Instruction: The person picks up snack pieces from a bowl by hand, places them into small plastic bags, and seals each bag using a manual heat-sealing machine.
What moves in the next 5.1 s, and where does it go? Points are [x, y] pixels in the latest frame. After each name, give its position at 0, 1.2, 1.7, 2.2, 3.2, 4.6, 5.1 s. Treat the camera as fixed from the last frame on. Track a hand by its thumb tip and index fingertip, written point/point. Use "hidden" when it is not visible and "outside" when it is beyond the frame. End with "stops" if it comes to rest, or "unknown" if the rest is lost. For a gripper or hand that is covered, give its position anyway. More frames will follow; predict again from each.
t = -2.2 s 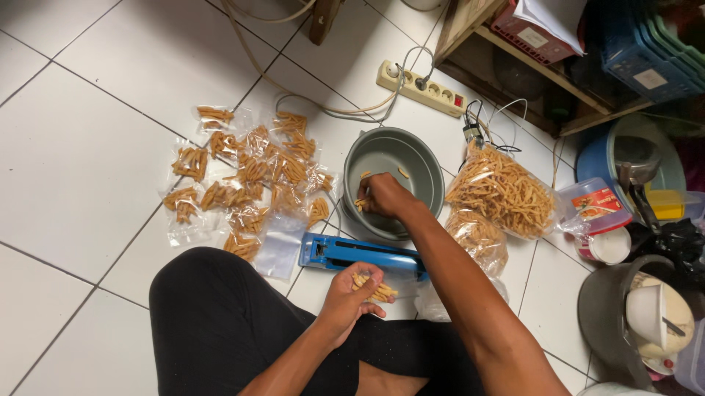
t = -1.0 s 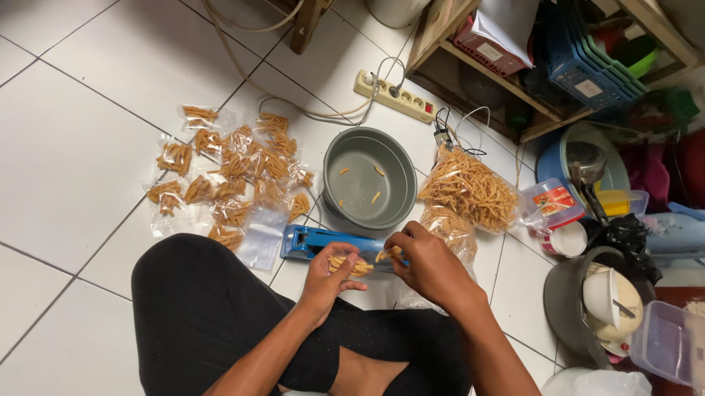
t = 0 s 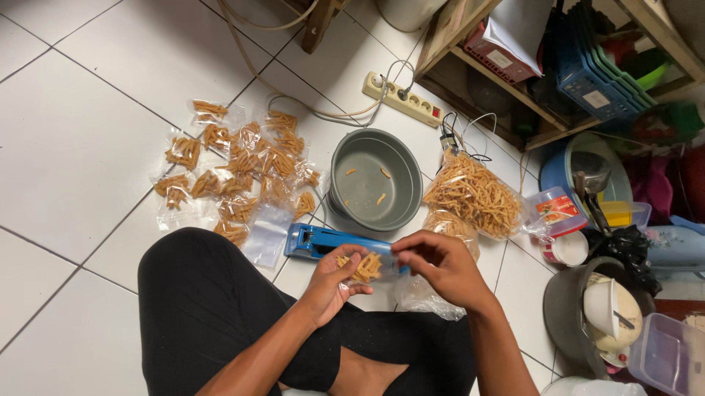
small clear bag of snack sticks: [361, 267] [362, 266] [364, 278] [370, 287] [369, 284] [365, 273] [352, 276]
few loose snack sticks: [377, 184] [377, 184] [380, 178] [383, 173] [358, 185] [369, 273] hidden
left hand: [358, 255]/[365, 251] [348, 250]/[356, 255] [352, 252]/[360, 260] [361, 254]/[368, 266] [356, 252]/[366, 264] [354, 258]/[360, 260] [343, 252]/[351, 257]
right hand: [399, 258]/[392, 248] [398, 258]/[389, 267] [380, 202]/[383, 195] [379, 181]/[390, 162] [366, 186]/[368, 188] [412, 254]/[395, 261] [345, 199]/[355, 199]

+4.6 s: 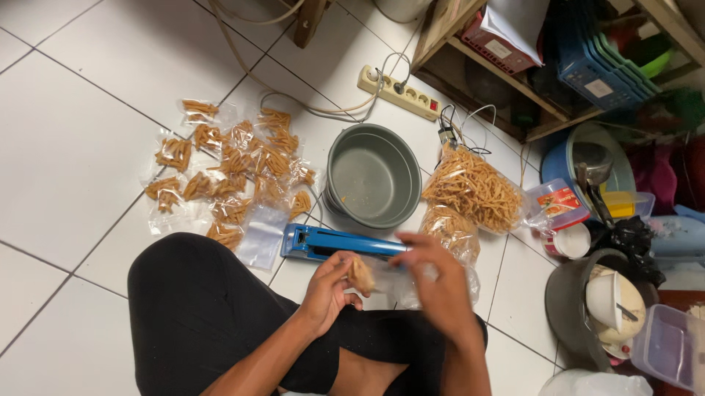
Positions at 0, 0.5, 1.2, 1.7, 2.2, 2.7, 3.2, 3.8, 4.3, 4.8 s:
small clear bag of snack sticks: [362, 276] [349, 279] [356, 268] [380, 292] [377, 311] [381, 303] [375, 268] [362, 239] stops
left hand: [351, 260]/[357, 263] [340, 254]/[348, 260] [343, 252]/[348, 258] [376, 296]/[369, 282] [386, 313]/[385, 299] [384, 296]/[380, 290] [375, 284]/[358, 270] [349, 260]/[352, 264] [350, 263]/[357, 270] [346, 263]/[353, 271]
right hand: [409, 257]/[392, 265] [343, 199]/[353, 198] [394, 259]/[399, 252] [402, 295]/[399, 293] [395, 300]/[404, 285] [393, 293]/[390, 293] [378, 283]/[372, 284] [364, 262]/[361, 265] [396, 268]/[391, 267] [401, 231]/[406, 246]

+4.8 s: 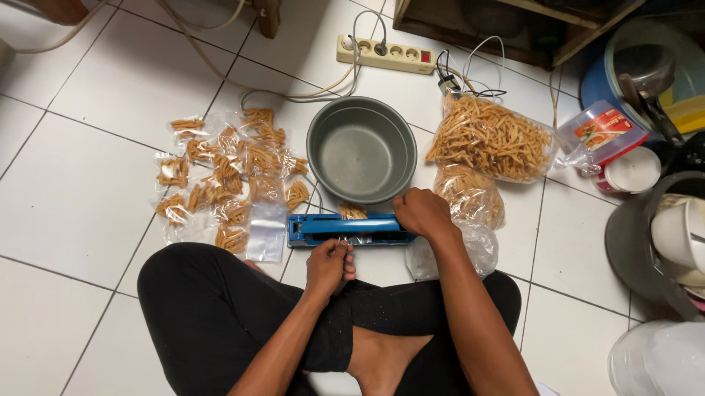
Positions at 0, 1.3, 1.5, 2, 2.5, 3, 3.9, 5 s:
small clear bag of snack sticks: [352, 213] [352, 214] [352, 214] [351, 212] [351, 213] [351, 212] [372, 286] [360, 246]
left hand: [344, 245]/[354, 251] [346, 244]/[353, 250] [346, 244]/[353, 250] [345, 244]/[352, 249] [343, 244]/[350, 249] [342, 244]/[349, 248] [383, 290]/[385, 281] [365, 244]/[363, 250]
right hand: [393, 201]/[405, 215] [391, 203]/[401, 214] [392, 203]/[400, 215] [415, 207]/[409, 208] [372, 235]/[365, 245] [364, 239]/[363, 243] [403, 265]/[392, 266] [399, 201]/[406, 210]

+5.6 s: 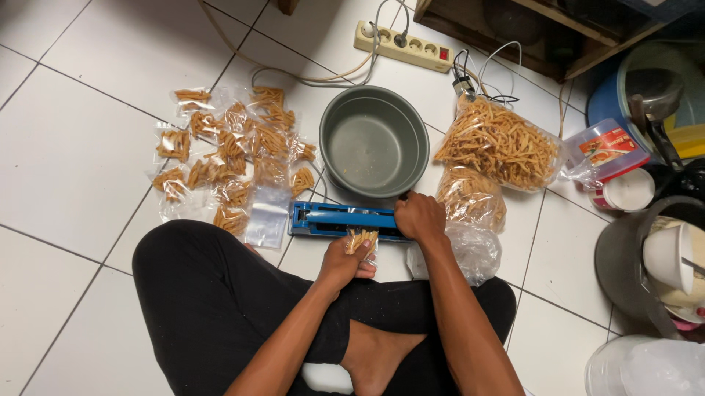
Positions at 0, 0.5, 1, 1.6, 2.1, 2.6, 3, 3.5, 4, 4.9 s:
small clear bag of snack sticks: [361, 241] [362, 242] [362, 241] [364, 245] [362, 247] [362, 250] [372, 274] [318, 270] [231, 153] [242, 159]
left hand: [369, 241]/[361, 244] [370, 242]/[361, 244] [369, 241]/[365, 247] [361, 237]/[362, 245] [354, 237]/[356, 241] [351, 241]/[356, 242] [377, 252]/[372, 247] [323, 265]/[326, 264] [233, 162]/[233, 164] [262, 177]/[256, 176]
right hand: [400, 203]/[405, 208] [400, 204]/[405, 209] [400, 204]/[405, 209] [435, 234]/[442, 229] [371, 235]/[372, 239] [370, 239]/[371, 240] [383, 258]/[381, 254] [425, 267]/[418, 271] [439, 264]/[440, 260] [443, 241]/[446, 245]

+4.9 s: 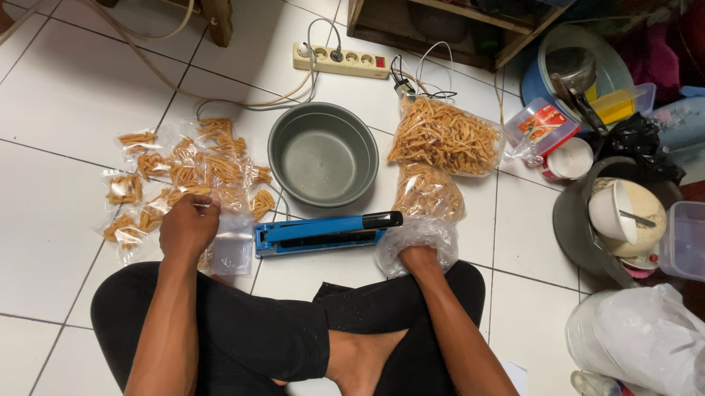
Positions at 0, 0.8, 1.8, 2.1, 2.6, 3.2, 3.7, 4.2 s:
handful of snack sticks: hidden hidden [418, 259] [428, 265] [385, 193] [313, 173] stops
right hand: [409, 237]/[412, 240] [413, 242]/[415, 249] [423, 257]/[433, 249] [436, 262]/[440, 252] [381, 185]/[392, 170] [347, 132]/[341, 139] [413, 252]/[413, 248] [417, 257]/[421, 261]

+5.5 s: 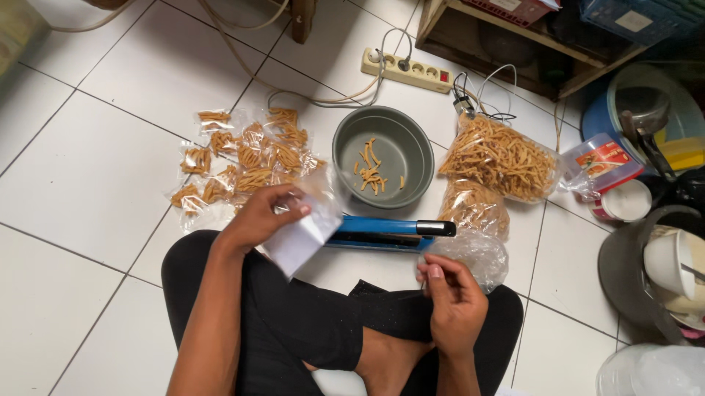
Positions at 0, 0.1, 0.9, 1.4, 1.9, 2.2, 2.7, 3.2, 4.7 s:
pack of empty plastic bags: [303, 233] [314, 249] [353, 307] [355, 304] [353, 301] [307, 237] [283, 233] stops
small empty clear bag: hidden hidden hidden hidden [396, 290] [434, 284] [412, 294] [400, 298] [401, 275]
left hand: [308, 213]/[309, 203] [322, 228]/[325, 222] [363, 306]/[345, 293] [369, 303]/[348, 288] [363, 301]/[341, 279] [306, 228]/[308, 219] [285, 217]/[254, 200] [388, 282]/[388, 285] [382, 296]/[372, 302]
right hand: [433, 267]/[427, 259] [426, 265]/[420, 253] [387, 293]/[385, 293] [387, 288]/[393, 276] [416, 282]/[408, 278] [463, 277]/[460, 275] [439, 285]/[439, 276] [429, 286]/[429, 280] [403, 286]/[407, 279]

